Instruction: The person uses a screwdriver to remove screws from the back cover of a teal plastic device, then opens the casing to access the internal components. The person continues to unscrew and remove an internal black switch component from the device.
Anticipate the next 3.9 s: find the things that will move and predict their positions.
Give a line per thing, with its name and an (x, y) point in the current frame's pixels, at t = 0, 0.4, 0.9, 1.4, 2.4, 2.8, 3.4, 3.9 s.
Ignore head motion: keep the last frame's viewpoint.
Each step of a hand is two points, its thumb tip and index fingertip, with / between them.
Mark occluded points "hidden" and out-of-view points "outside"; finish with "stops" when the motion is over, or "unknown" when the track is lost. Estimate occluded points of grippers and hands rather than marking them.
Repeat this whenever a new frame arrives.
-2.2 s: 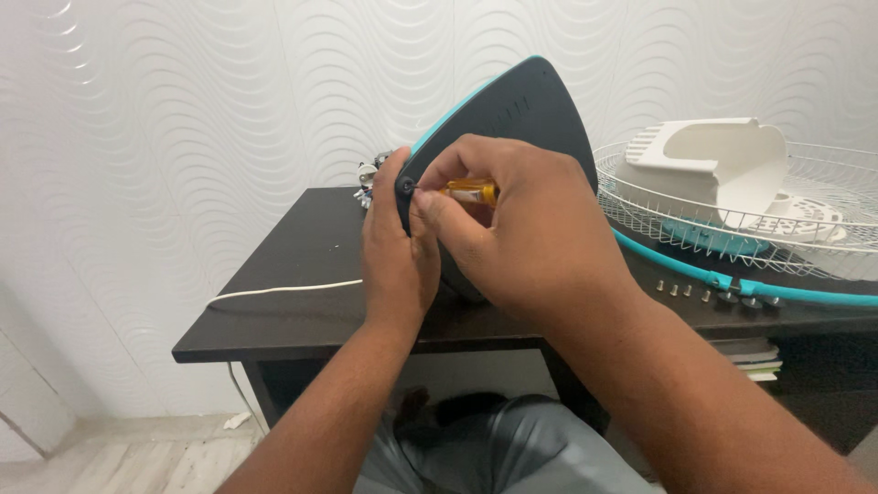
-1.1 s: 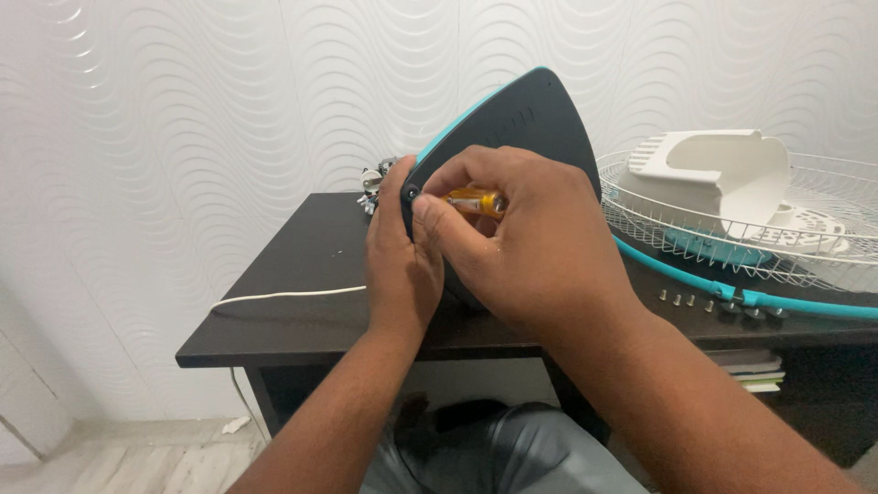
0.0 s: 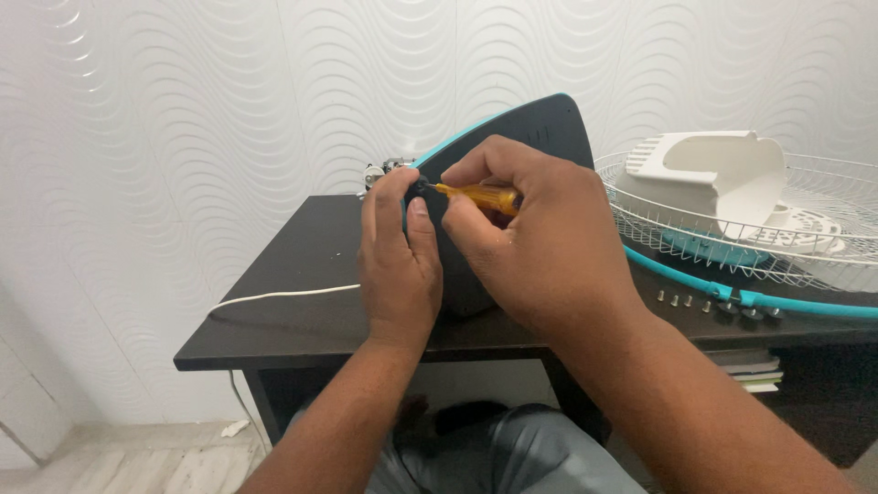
yellow-handled screwdriver: (475, 196) (482, 203) (482, 201) (481, 199) (468, 201) (469, 204) (481, 210) (523, 177)
right hand: (452, 196)/(455, 186) (455, 190)/(471, 201) (456, 198)/(472, 206) (455, 191)/(470, 200) (431, 194)/(447, 191) (439, 205)/(443, 194) (456, 216)/(448, 215) (475, 162)/(460, 150)

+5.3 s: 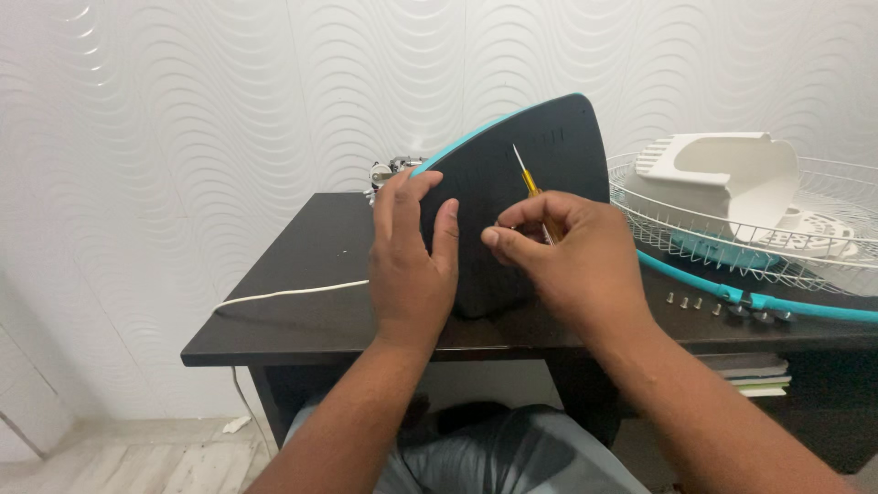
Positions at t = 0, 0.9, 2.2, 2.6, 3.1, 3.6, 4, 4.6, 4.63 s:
yellow-handled screwdriver: (532, 189) (860, 285) outside outside outside (662, 222) (625, 198) (633, 215) (636, 210)
teal plastic fan base: (494, 198) (513, 200) (513, 198) (511, 203) (499, 206) (491, 203) (478, 200) (482, 205) (484, 207)
black vented cover: (516, 204) (528, 208) (528, 207) (523, 211) (509, 212) (498, 208) (483, 204) (487, 210) (489, 211)
black rubber foot with screw: (499, 228) hidden (826, 321) (842, 320) stops
left hand: (455, 206)/(434, 177) (455, 205)/(436, 176) (446, 209)/(432, 176) (438, 207)/(410, 162) (422, 204)/(393, 163) (411, 205)/(381, 164) (401, 235)/(368, 226) (429, 264)/(375, 220) (429, 264)/(376, 219)
right hand: (494, 238)/(506, 235) (786, 316)/(792, 311) (820, 330)/(825, 328) (840, 335)/(847, 340) (820, 338)/(821, 336) (597, 269)/(626, 230) (573, 221)/(581, 211) (571, 215)/(595, 215) (565, 218)/(595, 208)

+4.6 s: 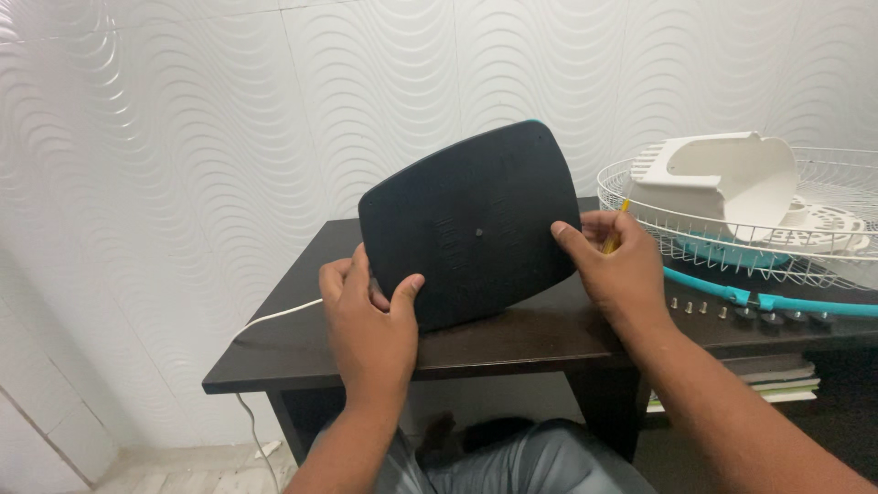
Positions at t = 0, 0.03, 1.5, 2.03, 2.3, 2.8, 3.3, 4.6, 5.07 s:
yellow-handled screwdriver: (619, 222) (620, 217) (616, 212) (628, 215) (626, 221) (610, 222) (669, 166) hidden hidden
black vented cover: (475, 228) (477, 229) (483, 231) (477, 249) (481, 260) (482, 265) (515, 236) outside outside
left hand: (421, 284)/(367, 246) (420, 284)/(368, 245) (455, 251)/(372, 175) (416, 238)/(352, 192) (379, 228)/(357, 191) (371, 233)/(357, 196) (345, 233)/(354, 195) (374, 228)/(364, 197) (377, 228)/(364, 196)
right hand: (557, 226)/(583, 225) (551, 230)/(582, 218) (543, 224)/(596, 200) (587, 224)/(589, 242) (587, 229)/(585, 249) (585, 235)/(578, 233) (638, 205)/(639, 205) (871, 157)/outside (877, 161)/outside

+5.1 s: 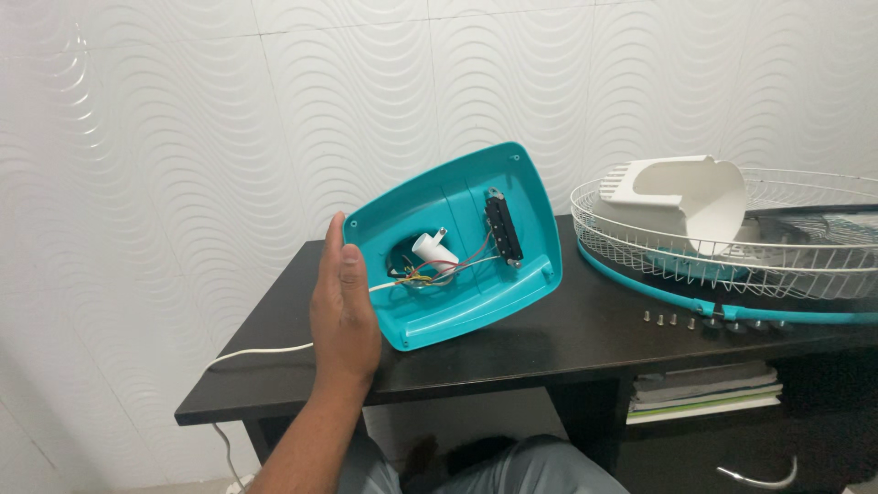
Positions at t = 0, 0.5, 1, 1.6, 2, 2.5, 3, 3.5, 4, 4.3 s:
yellow-handled screwdriver: hidden hidden (842, 181) (560, 289) (546, 304) (555, 291) (556, 292) (560, 294) (562, 291) (561, 283)
black vented cover: (820, 226) (814, 219) (786, 217) stops
left hand: (352, 249)/(340, 217) (357, 248)/(340, 217) (385, 276)/(337, 213) (389, 278)/(331, 212) (388, 279)/(331, 214) (388, 278)/(330, 215) (391, 277)/(335, 214) (396, 278)/(331, 220) (398, 277)/(337, 229) (396, 266)/(336, 219)
right hand: (815, 181)/(848, 171) (810, 185)/(843, 175) (775, 206)/(816, 192) (549, 277)/(543, 250) (527, 304)/(551, 285) (535, 305)/(538, 289) (534, 310)/(525, 296) (543, 301)/(529, 294) (545, 296)/(531, 291) (543, 286)/(529, 282)

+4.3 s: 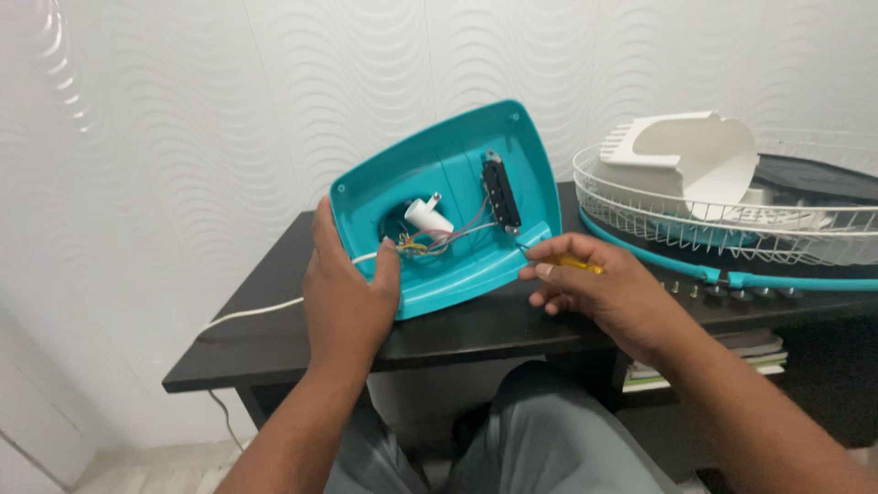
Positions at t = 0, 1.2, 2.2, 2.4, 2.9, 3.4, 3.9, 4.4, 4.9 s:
yellow-handled screwdriver: (562, 261) (557, 268) (554, 272) (556, 272) (551, 279) (526, 298) (528, 303) (531, 298) (533, 294)
left hand: (386, 243)/(321, 193) (384, 259)/(326, 210) (384, 259)/(323, 210) (386, 259)/(323, 210) (403, 272)/(355, 212) (449, 295)/(437, 227) (449, 294)/(438, 230) (451, 296)/(436, 229) (449, 295)/(430, 226)
right hand: (543, 264)/(528, 259) (542, 276)/(526, 268) (540, 281)/(527, 271) (545, 272)/(527, 270) (534, 281)/(521, 278) (514, 315)/(512, 299) (505, 322)/(515, 304) (514, 309)/(515, 297) (511, 299)/(522, 280)

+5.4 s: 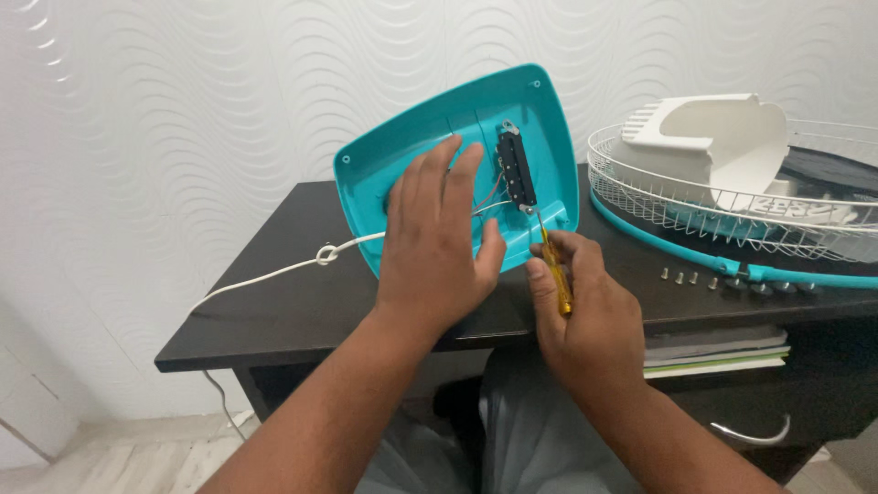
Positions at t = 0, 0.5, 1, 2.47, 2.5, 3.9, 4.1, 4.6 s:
yellow-handled screwdriver: (553, 266) (554, 269) (573, 271) (572, 251) (572, 251) (571, 247) (566, 254) (561, 249)
left hand: (488, 227)/(470, 150) (543, 160)/(553, 120) (535, 192)/(566, 182) (522, 210)/(498, 162) (521, 210)/(498, 162) (525, 206)/(502, 176) (524, 206)/(503, 184) (520, 210)/(504, 187)
right hand: (534, 267)/(558, 242) (536, 270)/(558, 249) (555, 269)/(547, 258) (577, 248)/(561, 237) (579, 247)/(561, 238) (586, 240)/(565, 256) (581, 253)/(559, 269) (563, 250)/(559, 299)

